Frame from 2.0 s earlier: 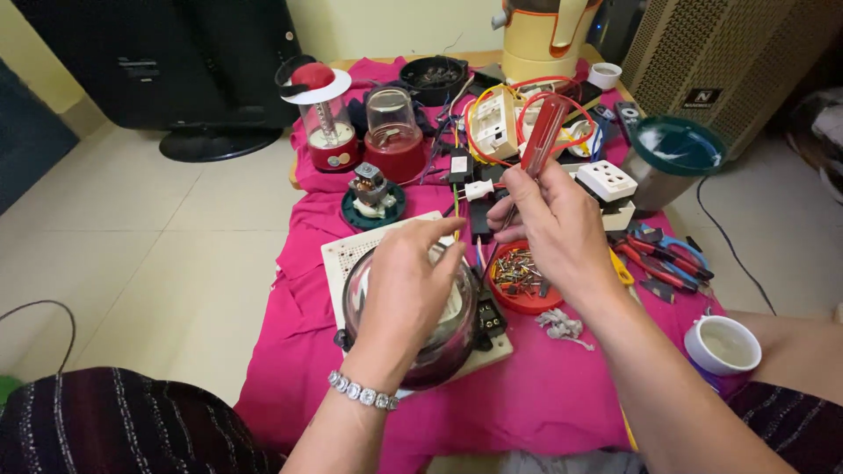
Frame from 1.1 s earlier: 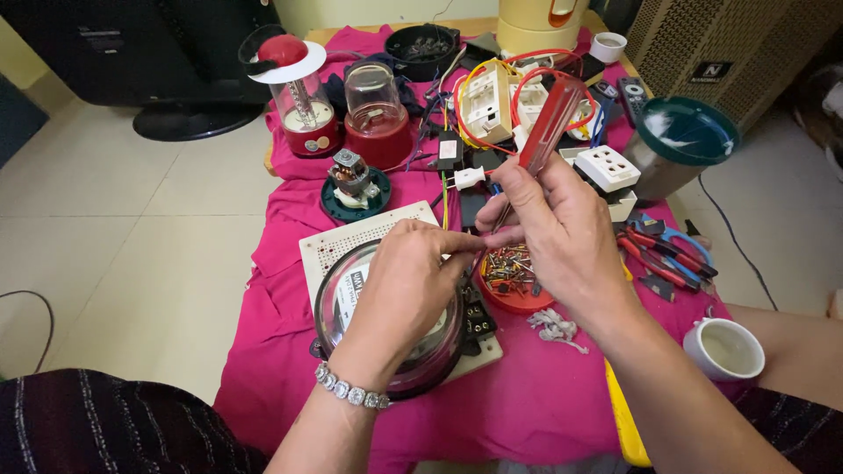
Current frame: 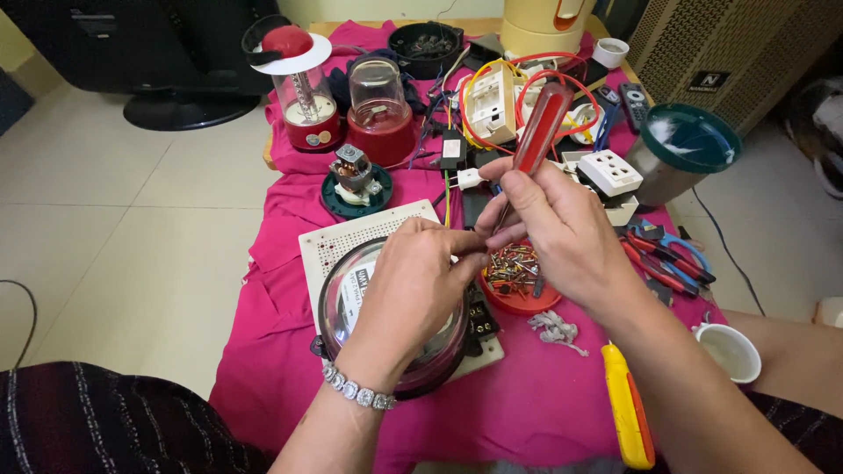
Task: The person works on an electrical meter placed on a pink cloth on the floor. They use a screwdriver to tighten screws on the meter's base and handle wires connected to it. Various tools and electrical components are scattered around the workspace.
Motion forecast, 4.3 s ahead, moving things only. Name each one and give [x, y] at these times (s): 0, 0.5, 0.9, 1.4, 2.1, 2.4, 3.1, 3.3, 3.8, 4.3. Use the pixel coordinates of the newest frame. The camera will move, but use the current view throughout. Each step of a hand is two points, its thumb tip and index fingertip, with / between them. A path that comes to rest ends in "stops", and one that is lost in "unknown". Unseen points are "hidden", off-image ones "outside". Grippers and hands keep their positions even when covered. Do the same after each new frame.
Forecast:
red-handled screwdriver: [524, 169] [530, 173] [530, 174] [521, 178] [507, 185] [496, 178] [508, 177] [500, 174] [504, 183] [594, 209]
left hand: [482, 265]/[483, 253] [483, 259]/[483, 245] [483, 259]/[482, 248] [477, 263]/[480, 247] [478, 263]/[478, 253] [481, 270]/[476, 263] [482, 270]/[477, 262] [483, 266]/[470, 263] [485, 269]/[469, 264] [486, 266]/[482, 273]
right hand: [512, 179]/[483, 175] [521, 183]/[488, 173] [517, 183]/[488, 172] [505, 189]/[484, 181] [552, 69]/[493, 107] [510, 58]/[507, 147] [513, 133]/[507, 56] [483, 186]/[491, 153] [490, 212]/[475, 140] [577, 189]/[577, 163]

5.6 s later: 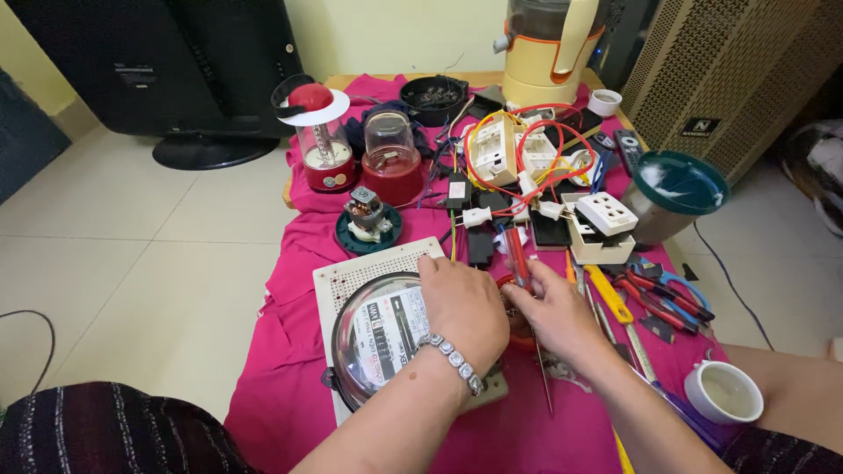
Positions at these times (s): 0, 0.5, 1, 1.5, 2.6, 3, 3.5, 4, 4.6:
right hand: [512, 294]/[510, 268] [502, 294]/[501, 270] [503, 297]/[503, 271] [503, 298]/[502, 272] [496, 300]/[498, 276] [504, 300]/[503, 277] [499, 305]/[497, 280] stops

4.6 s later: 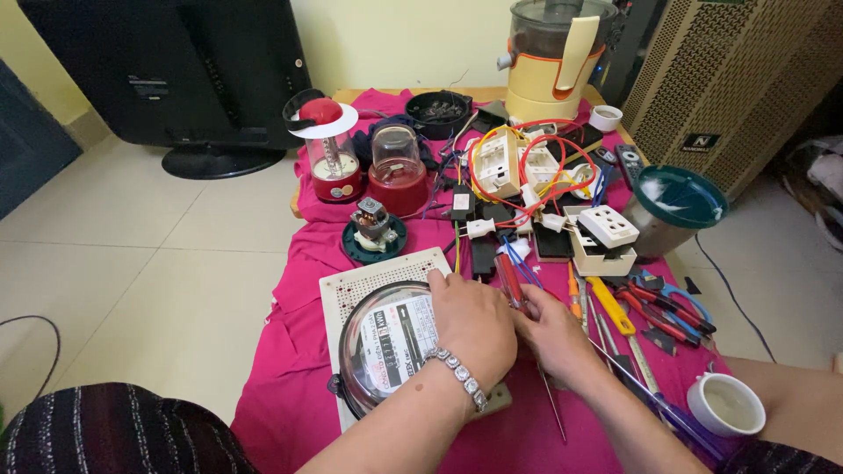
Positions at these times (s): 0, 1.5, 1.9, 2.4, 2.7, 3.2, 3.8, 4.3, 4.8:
red-handled screwdriver: [529, 334] [531, 342] [529, 342] [527, 341] [529, 343] [530, 344] [535, 346] [501, 332] [501, 332]
left hand: [493, 312]/[487, 306] [492, 310]/[479, 304] [503, 306]/[487, 307] [486, 305]/[480, 303] [497, 316]/[481, 312] [499, 317]/[479, 311] [494, 308]/[478, 304] [329, 294]/[331, 288] [315, 369]/[326, 359]
right hand: [507, 319]/[502, 294] [508, 324]/[505, 295] [506, 324]/[500, 297] [508, 327]/[500, 297] [504, 316]/[503, 298] [506, 316]/[505, 305] [504, 328]/[499, 301] [511, 338]/[506, 299] [503, 332]/[496, 308]

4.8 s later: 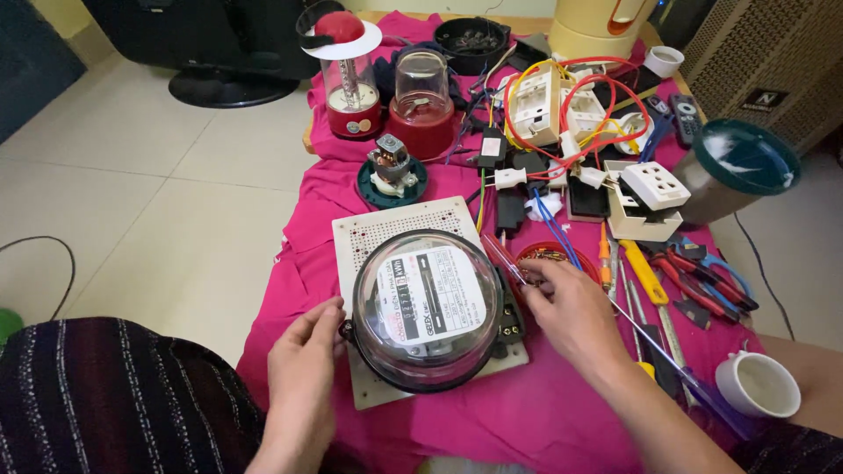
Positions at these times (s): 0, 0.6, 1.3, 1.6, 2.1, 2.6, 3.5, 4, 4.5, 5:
left hand: [330, 313]/[342, 303] [352, 337]/[347, 329] stops
right hand: [532, 291]/[526, 266] [512, 303]/[503, 292] [511, 299]/[499, 287] [512, 299]/[499, 286] [510, 302]/[515, 294] [501, 297]/[514, 291] [504, 300]/[515, 295] [505, 299]/[510, 291] [500, 298]/[498, 286] [508, 302]/[517, 288]

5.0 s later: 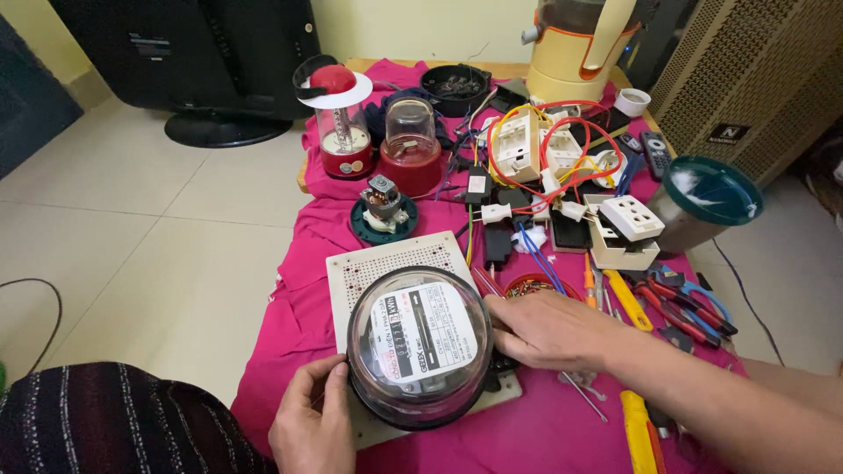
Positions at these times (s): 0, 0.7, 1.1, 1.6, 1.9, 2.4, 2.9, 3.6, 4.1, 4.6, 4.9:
right hand: [498, 335]/[506, 320] [490, 331]/[503, 320] [499, 330]/[507, 324] [499, 328]/[511, 328] [497, 330]/[494, 318] [498, 330]/[508, 323] [493, 328]/[510, 327] [494, 331]/[508, 323] [491, 324]/[509, 334] [492, 320]/[507, 340] [492, 324]/[509, 341]

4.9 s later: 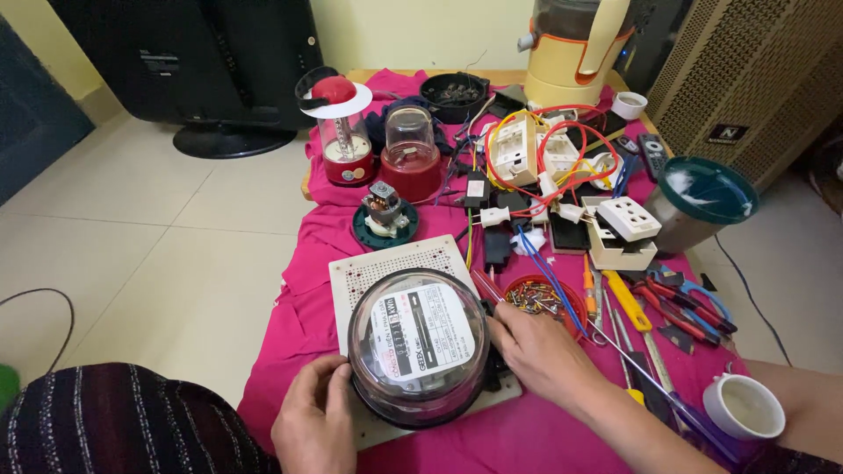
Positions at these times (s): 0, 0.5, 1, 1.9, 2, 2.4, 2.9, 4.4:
red-handled screwdriver: [522, 329] [522, 329] [522, 329] [522, 329] [531, 339] [550, 307] [534, 350] [538, 375]
left hand: [342, 378]/[339, 365] [342, 380]/[336, 369] [339, 382]/[335, 368] [333, 367]/[330, 350] [337, 369]/[344, 358] [319, 374]/[333, 363] [328, 370]/[348, 364] [332, 369]/[349, 373]
right hand: [490, 324]/[507, 342] [491, 326]/[505, 344] [489, 327]/[505, 345] [527, 302]/[530, 299] [513, 310]/[515, 304] [546, 270]/[533, 283] [536, 328]/[521, 311] [539, 360]/[528, 327]

